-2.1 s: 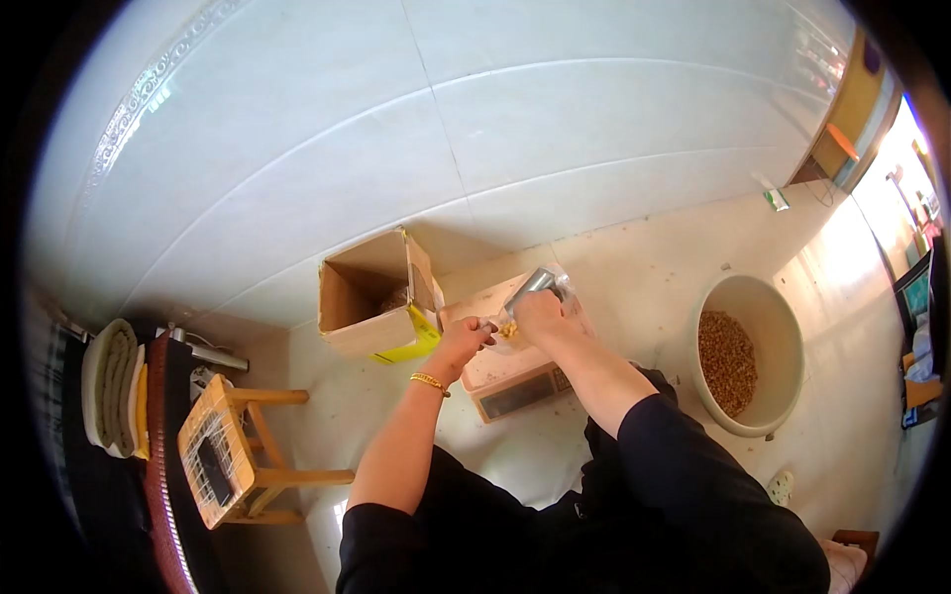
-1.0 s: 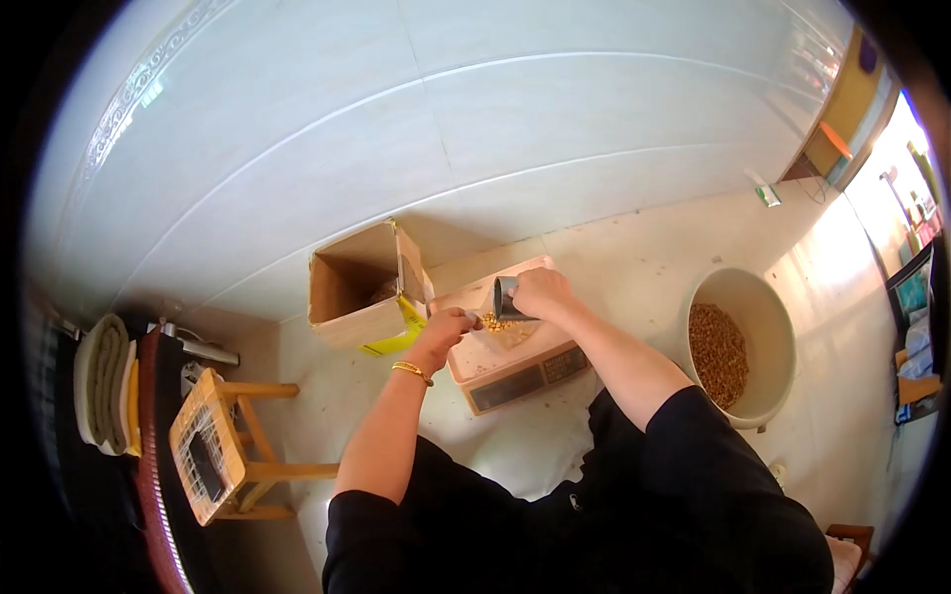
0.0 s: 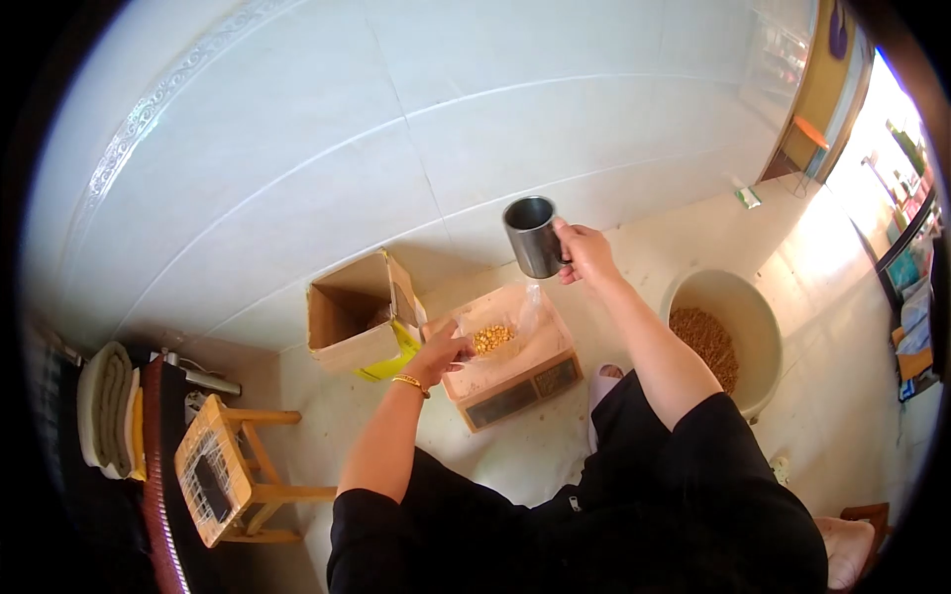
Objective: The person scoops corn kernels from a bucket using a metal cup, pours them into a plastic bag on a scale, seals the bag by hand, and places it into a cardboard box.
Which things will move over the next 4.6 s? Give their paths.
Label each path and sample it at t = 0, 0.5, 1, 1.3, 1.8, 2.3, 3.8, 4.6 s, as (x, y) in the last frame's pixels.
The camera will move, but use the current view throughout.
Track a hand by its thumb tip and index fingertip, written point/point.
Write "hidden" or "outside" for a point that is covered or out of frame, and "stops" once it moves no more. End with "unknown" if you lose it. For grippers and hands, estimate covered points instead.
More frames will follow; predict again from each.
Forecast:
metal cup with handle: (535, 238) (722, 275) (688, 357) (681, 368) (704, 360) (680, 270) (506, 297) (486, 281)
left hand: (470, 338)/(466, 323) (467, 347)/(460, 327) (476, 341)/(466, 326) (472, 340)/(461, 327) (471, 341)/(459, 326) (466, 342)/(457, 324) (450, 320)/(457, 327) (458, 331)/(458, 326)
right hand: (556, 219)/(559, 250) (741, 266)/(739, 292) (690, 360)/(698, 356) (676, 363)/(683, 369) (719, 361)/(719, 374) (719, 278)/(712, 293) (512, 318)/(514, 320) (514, 252)/(520, 278)

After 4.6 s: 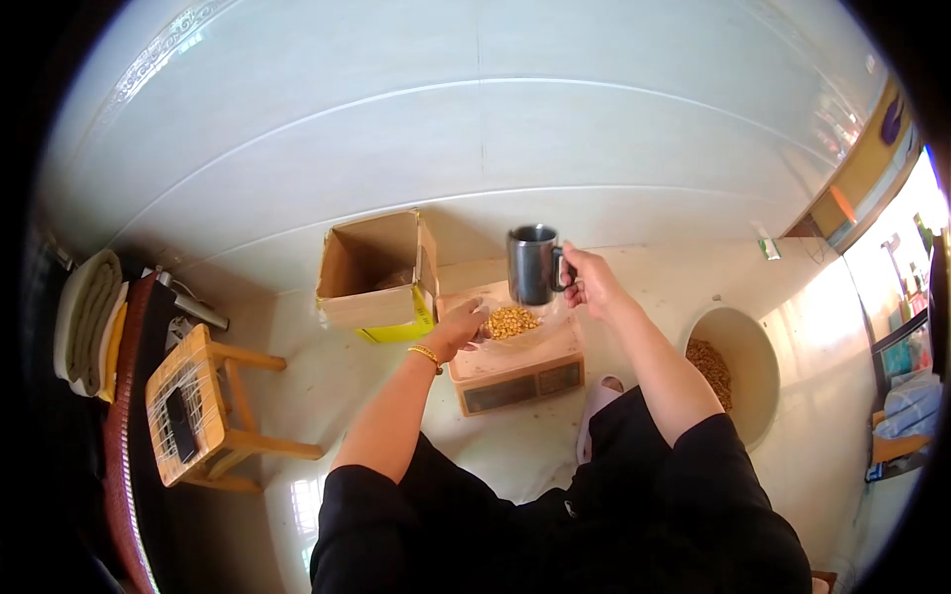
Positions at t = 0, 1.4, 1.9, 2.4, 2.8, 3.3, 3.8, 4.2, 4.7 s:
metal cup with handle: (532, 266) (713, 384) (664, 267) (539, 273) stops
left hand: (488, 310)/(484, 305) (489, 322)/(487, 313) (477, 328)/(480, 308) (472, 340)/(462, 338) (476, 348)/(466, 337) (470, 356)/(460, 353) stops
right hand: (567, 243)/(567, 271) (731, 382)/(727, 394) (696, 281)/(691, 286) (544, 284)/(555, 281) (536, 291)/(547, 287) (530, 297)/(535, 290) stops

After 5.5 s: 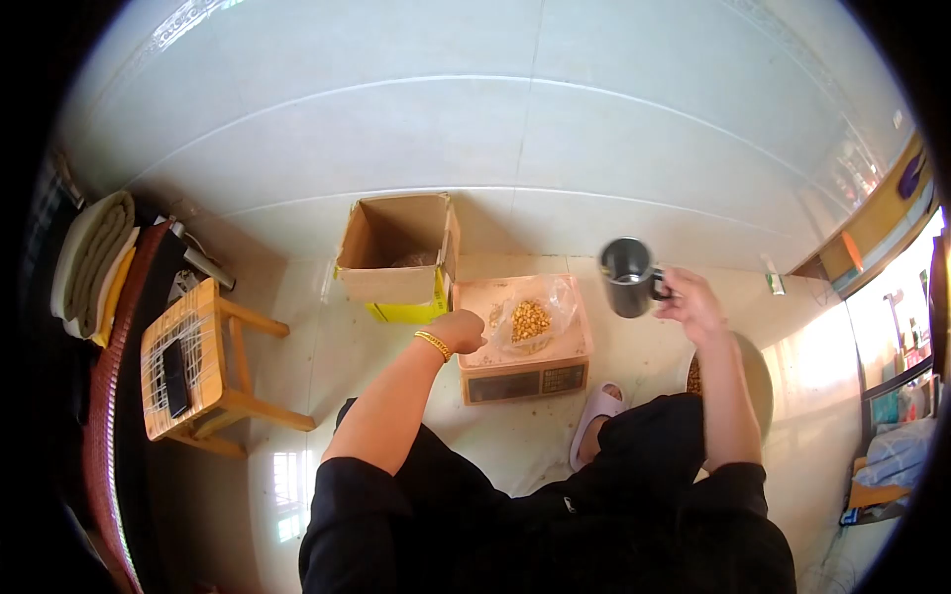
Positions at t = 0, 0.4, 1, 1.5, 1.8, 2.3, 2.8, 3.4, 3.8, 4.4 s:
metal cup with handle: (627, 278) (734, 389) (707, 406) (685, 418) stops
left hand: (482, 342)/(473, 336) (487, 346)/(479, 340) (502, 340)/(503, 316) (523, 289)/(512, 271) (501, 311)/(496, 313) (527, 299)/(525, 298) (517, 317)/(523, 309) (522, 330)/(519, 323) (518, 319)/(518, 325) (475, 320)/(476, 319)
right hand: (669, 268)/(663, 279) (740, 389)/(737, 395) (682, 298)/(679, 294) (545, 316)/(562, 293) (550, 309)/(553, 306) (531, 314)/(526, 306) (524, 314)/(522, 329) (535, 324)/(535, 318) (528, 326)/(526, 319) (560, 332)/(559, 336)

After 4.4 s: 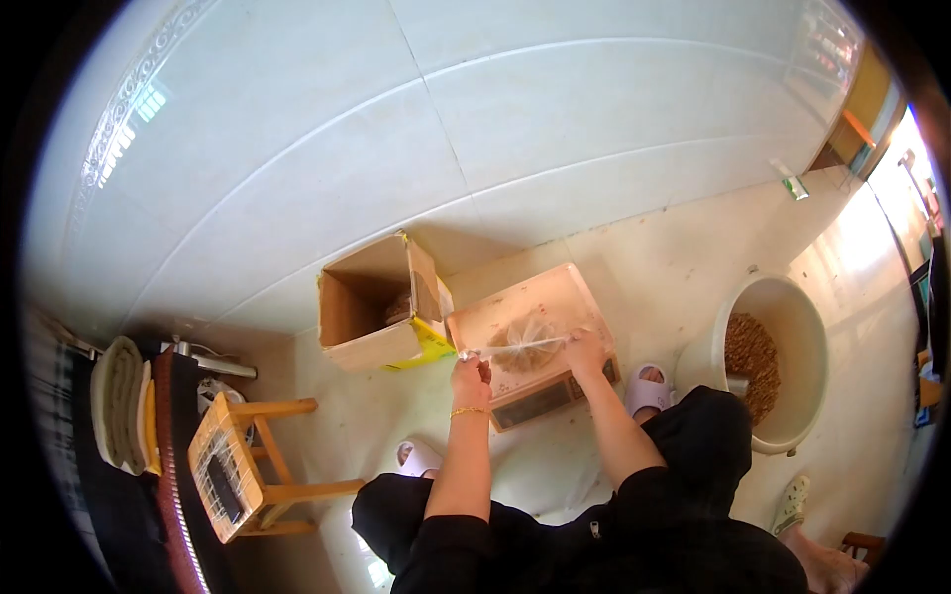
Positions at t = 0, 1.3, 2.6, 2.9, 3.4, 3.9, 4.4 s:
clear plastic bag: (526, 345) (528, 341) (528, 341) (529, 339) (528, 350) (531, 346) (380, 278)
left hand: (474, 354)/(475, 353) (524, 356)/(533, 346) (526, 359)/(528, 355) (526, 361)/(528, 355) (508, 363)/(505, 350) (523, 352)/(523, 343) (351, 271)/(347, 258)
right hand: (568, 340)/(569, 343) (534, 355)/(528, 351) (537, 355)/(538, 348) (529, 367)/(529, 367) (543, 358)/(543, 345) (556, 355)/(556, 345) (538, 367)/(536, 362)

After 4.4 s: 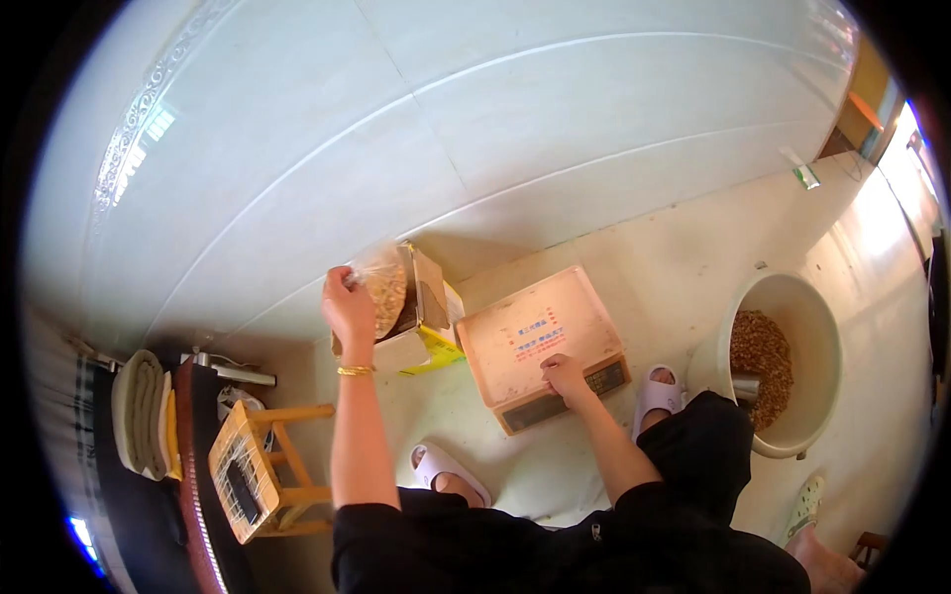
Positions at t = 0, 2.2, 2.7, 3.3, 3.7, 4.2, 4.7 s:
right hand: (544, 371)/(542, 366) (689, 506)/(693, 501) (691, 530)/(696, 524) unknown

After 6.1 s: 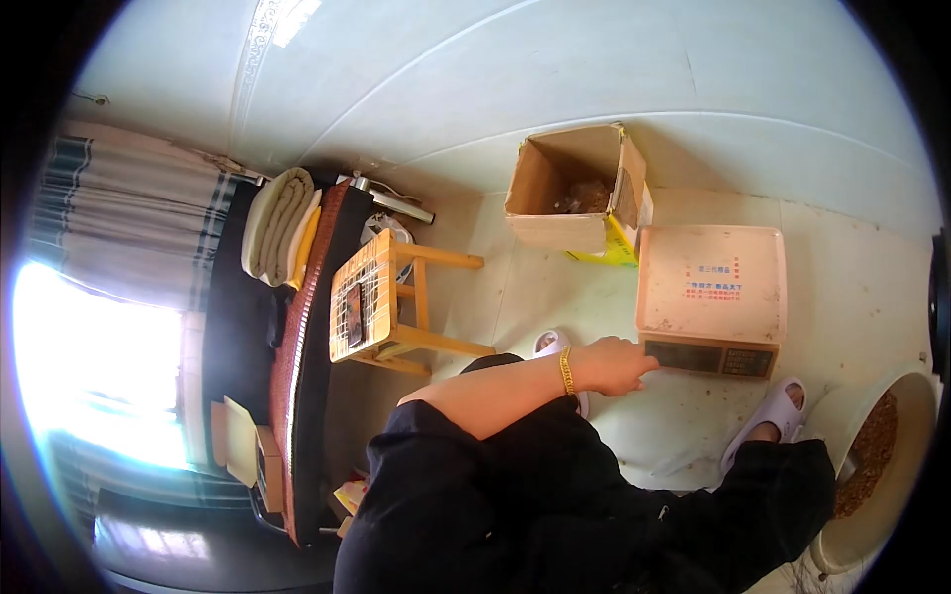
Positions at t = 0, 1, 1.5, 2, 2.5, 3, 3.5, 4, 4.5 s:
clear plastic bag: hidden hidden hidden hidden outside (724, 384) (723, 312) (682, 344) (665, 370)
left hand: (639, 388)/(649, 368) (643, 389)/(655, 368) (643, 390)/(652, 372) (652, 391)/(670, 371) (660, 395)/(682, 368) (683, 347)/(708, 314) (594, 272)/(599, 270) (663, 334)/(655, 341) (640, 342)/(650, 321)
right hand: (746, 516)/(748, 513) (743, 511)/(744, 510) (741, 512)/(741, 512) (752, 552)/(751, 551) outside (735, 419)/(739, 420) (768, 321)/(758, 320) (725, 348)/(739, 302) (750, 351)/(753, 328)

